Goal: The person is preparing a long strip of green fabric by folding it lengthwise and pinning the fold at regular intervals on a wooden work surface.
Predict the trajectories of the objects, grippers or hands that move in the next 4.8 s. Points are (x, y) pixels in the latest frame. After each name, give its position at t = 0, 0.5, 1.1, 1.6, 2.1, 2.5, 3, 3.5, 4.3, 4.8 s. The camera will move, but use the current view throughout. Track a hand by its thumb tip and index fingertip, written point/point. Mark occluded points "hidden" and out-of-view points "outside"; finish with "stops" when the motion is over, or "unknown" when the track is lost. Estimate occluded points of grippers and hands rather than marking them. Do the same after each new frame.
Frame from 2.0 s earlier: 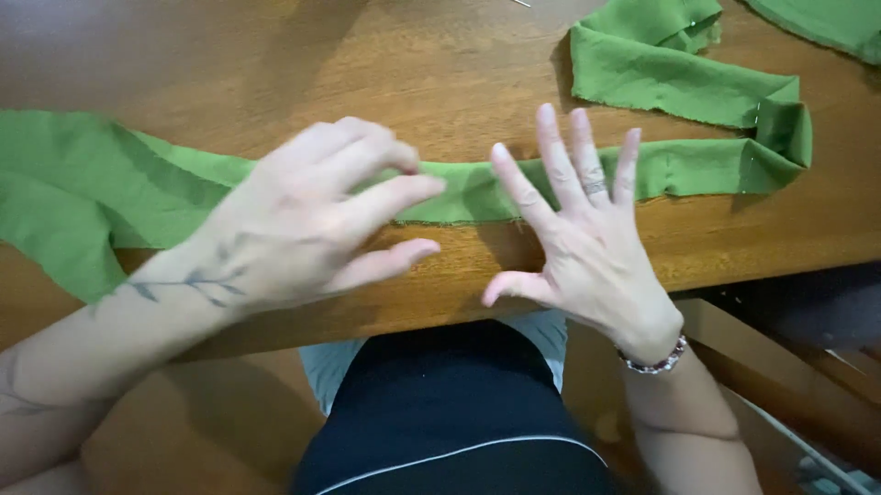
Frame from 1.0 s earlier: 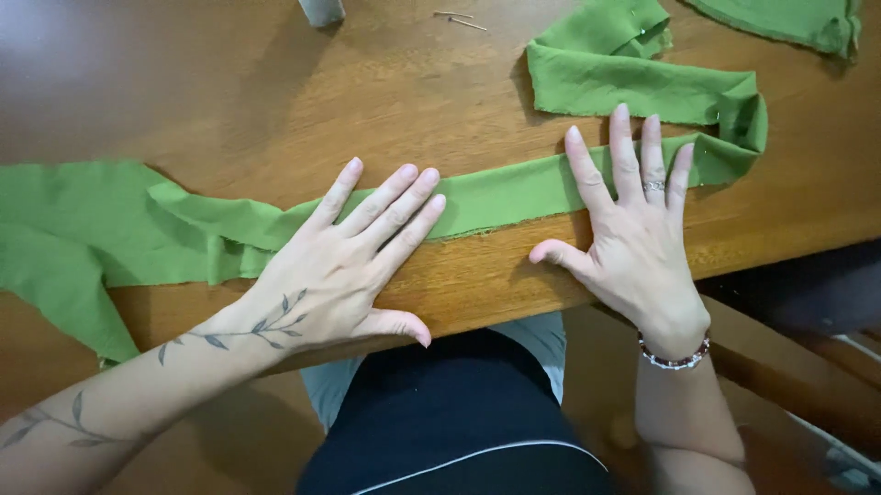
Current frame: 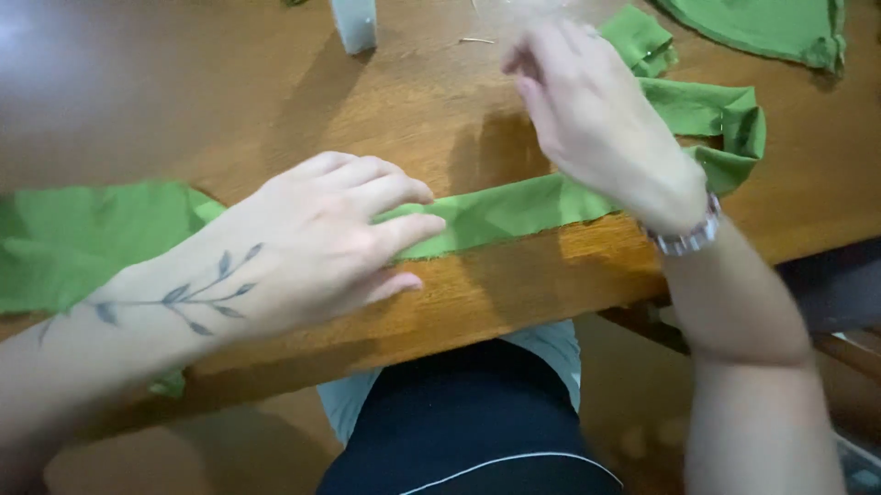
long green fabric strip: (489, 216) (542, 188) (643, 159) (612, 164) (605, 165) (560, 175) (526, 183) stops
straight sewing pin: (568, 162) (617, 240) hidden hidden hidden (605, 184) (525, 205) (523, 203) (519, 201) (517, 198)
left hand: (412, 286)/(425, 229) (479, 211)/(489, 195) (546, 308)/(636, 190) (524, 284)/(587, 174) (511, 278)/(579, 181) (486, 271)/(524, 179) (493, 229)/(499, 205) (480, 230)/(489, 215) (481, 249)/(501, 213) (484, 244)/(500, 220)
right hand: (522, 78)/(516, 75) (617, 255)/(620, 247) (666, 183)/(671, 184) (668, 178)/(669, 179) (641, 187)/(638, 179) (594, 210)/(598, 204) (529, 235)/(529, 239) (527, 233)/(526, 235) (517, 223)/(521, 228) (516, 224)/(517, 227)

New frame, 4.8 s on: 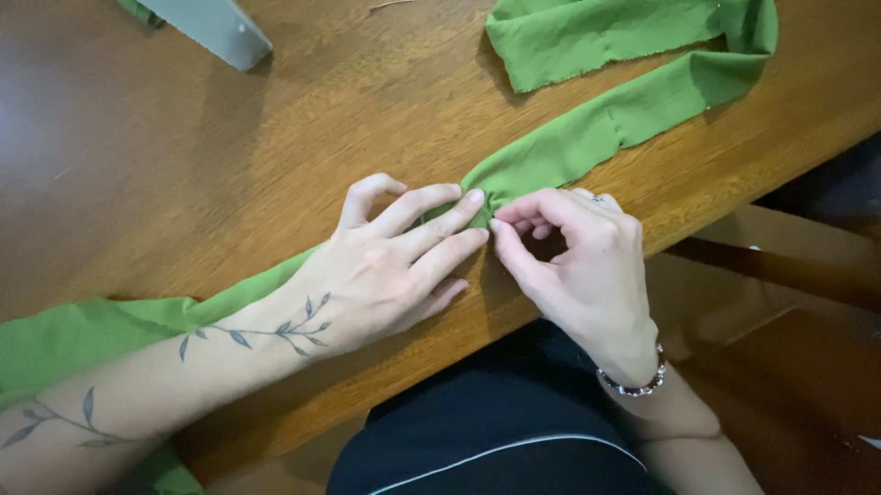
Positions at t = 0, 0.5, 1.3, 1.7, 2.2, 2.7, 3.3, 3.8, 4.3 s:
long green fabric strip: (502, 179) (501, 177) (510, 188) (485, 187) (462, 193) (484, 168) (409, 195) (360, 208) (346, 221)
straight sewing pin: (490, 216) (490, 211) (466, 231) (443, 252) (443, 252) (443, 252) hidden hidden hidden
left hand: (468, 260)/(479, 231) (463, 280)/(478, 231) (457, 246)/(434, 207) (414, 235)/(408, 215) (381, 260)/(397, 262) (410, 245)/(411, 259) (355, 282)/(313, 229) (207, 285)/(217, 275) (197, 277)/(188, 273)
right hand: (501, 224)/(503, 229) (495, 215)/(504, 228) (607, 156)/(615, 118) (628, 122)/(623, 89) (647, 109)/(565, 86) (661, 53)/(663, 58) (504, 154)/(482, 108) (509, 184)/(489, 135) (495, 157)/(493, 152)

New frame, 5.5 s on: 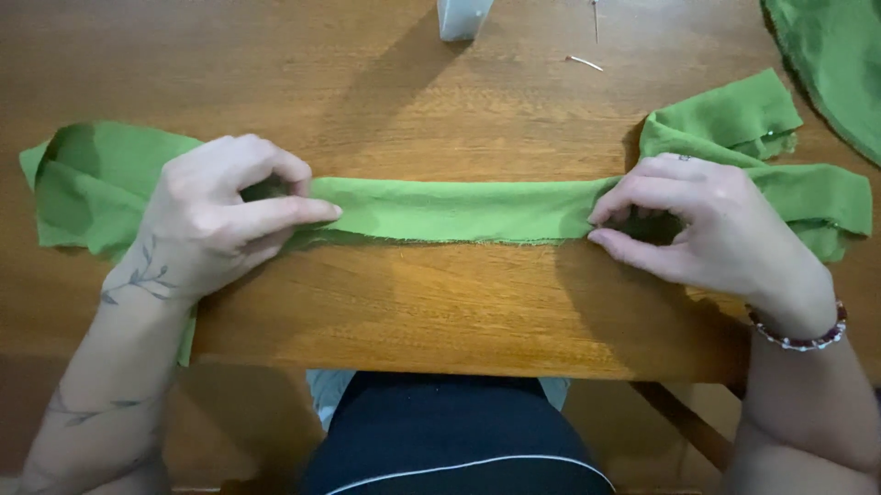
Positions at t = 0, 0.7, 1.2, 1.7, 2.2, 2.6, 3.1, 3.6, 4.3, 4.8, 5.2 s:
long green fabric strip: (461, 210) (457, 211) (463, 212) (435, 219) (463, 216) (518, 224) (501, 224) (489, 211) (495, 205) stops
slightly bent sewing pin: (585, 62) (585, 62) (585, 62) (585, 62) (585, 62) (559, 111) (525, 174) (490, 238) (483, 248) (484, 243) (481, 241)
left hand: (315, 191)/(333, 205) (332, 203)/(343, 213) (331, 210)/(322, 225) (314, 219)/(319, 227) (429, 253)/(425, 253) (422, 195)/(448, 210) (434, 231)/(464, 236) (463, 245)/(459, 232) (457, 260)/(460, 228) (454, 269)/(462, 232) (455, 271)/(464, 232)
right hand: (594, 236)/(597, 226) (596, 237)/(595, 211) (586, 231)/(597, 202) (509, 354)/(463, 207) (511, 342)/(469, 217) (579, 88)/(604, 66) (544, 187)/(534, 184) (493, 247)/(508, 245) (485, 257)/(503, 273) (489, 247)/(512, 272) (485, 250)/(509, 269)

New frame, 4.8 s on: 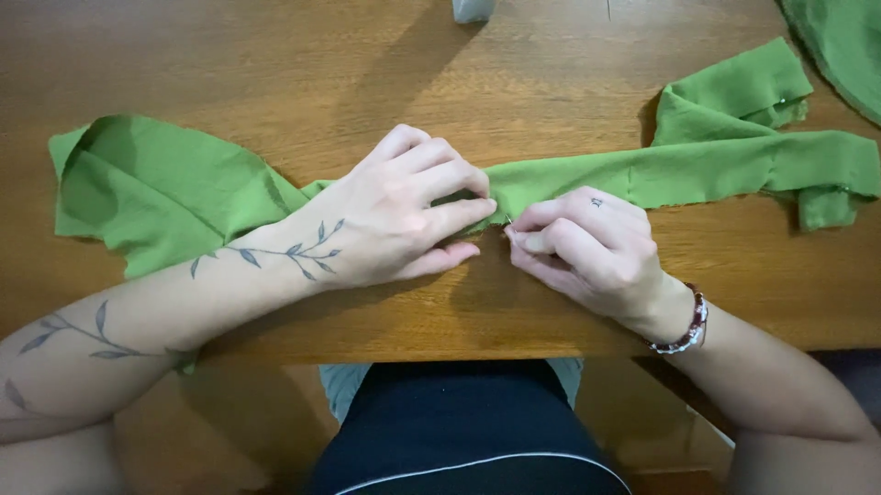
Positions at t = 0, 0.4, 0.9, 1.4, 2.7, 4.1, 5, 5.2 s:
long green fabric strip: (520, 183) (517, 184) (516, 187) (520, 185) (523, 184) (469, 191) (511, 200) (521, 192)
left hand: (477, 249)/(484, 210) (477, 251)/(486, 210) (478, 247)/(485, 209) (479, 247)/(486, 210) (486, 250)/(487, 189) (364, 251)/(370, 155) (289, 134)/(316, 179) (312, 143)/(334, 160)
right hand: (512, 223)/(537, 246) (508, 226)/(533, 244) (512, 220)/(537, 247) (517, 212)/(540, 247) (512, 217)/(543, 243) (521, 294)/(510, 186) (618, 287)/(645, 198) (622, 277)/(647, 199)

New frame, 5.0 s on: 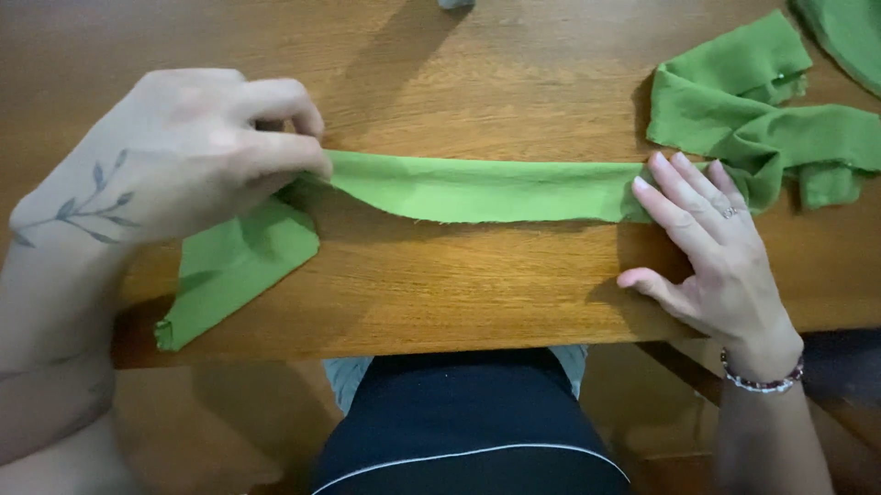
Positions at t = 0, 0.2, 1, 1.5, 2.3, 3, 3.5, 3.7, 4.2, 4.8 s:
long green fabric strip: (502, 190) (512, 182) (498, 170) (497, 171) (505, 175) (509, 180) (530, 186) (530, 187) (510, 182) (512, 173)
straight sewing pin: outside outside outside outside outside hidden hidden hidden hidden (482, 209)
left hand: (276, 131)/(304, 175) (300, 139)/(322, 155) (275, 126)/(312, 144) (273, 134)/(315, 132) (441, 269)/(469, 145) (434, 318)/(484, 173) (428, 328)/(476, 180) (425, 331)/(473, 181) (429, 330)/(470, 175) (440, 330)/(482, 181)
right hand: (614, 274)/(639, 183) (618, 264)/(641, 184) (618, 260)/(643, 177) (627, 256)/(649, 182) (532, 299)/(538, 132) (537, 307)/(529, 153) outside outside/(606, 1) (542, 175)/(542, 158) (500, 224)/(500, 219)

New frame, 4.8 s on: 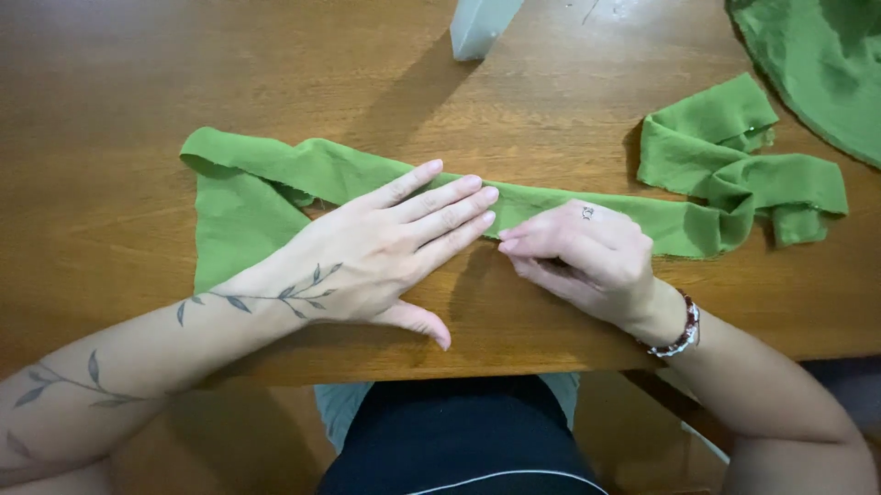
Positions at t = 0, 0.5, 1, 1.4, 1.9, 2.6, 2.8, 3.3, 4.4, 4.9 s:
long green fabric strip: (520, 206) (517, 210) (518, 209) (515, 207) (512, 207) (514, 205) (516, 205) (514, 202) (512, 199) (556, 222)
straight sewing pin: (497, 239) (488, 237) (491, 232) (490, 231) (490, 232) (493, 223) stops
left hand: (450, 354)/(492, 213) (453, 347)/(488, 214) (462, 350)/(485, 211) (462, 352)/(485, 212) (462, 351)/(485, 213) (465, 356)/(487, 224) (467, 354)/(487, 224) (469, 340)/(480, 214) (463, 332)/(473, 218) (444, 370)/(505, 235)
right hand: (510, 253)/(510, 248) (508, 266)/(501, 264) (508, 259)/(500, 259) (509, 255)/(499, 252) (505, 251)/(498, 254) (509, 250)/(499, 248) (508, 244)/(500, 248) (510, 246)/(501, 247) (500, 265)/(506, 234) (581, 311)/(600, 181)

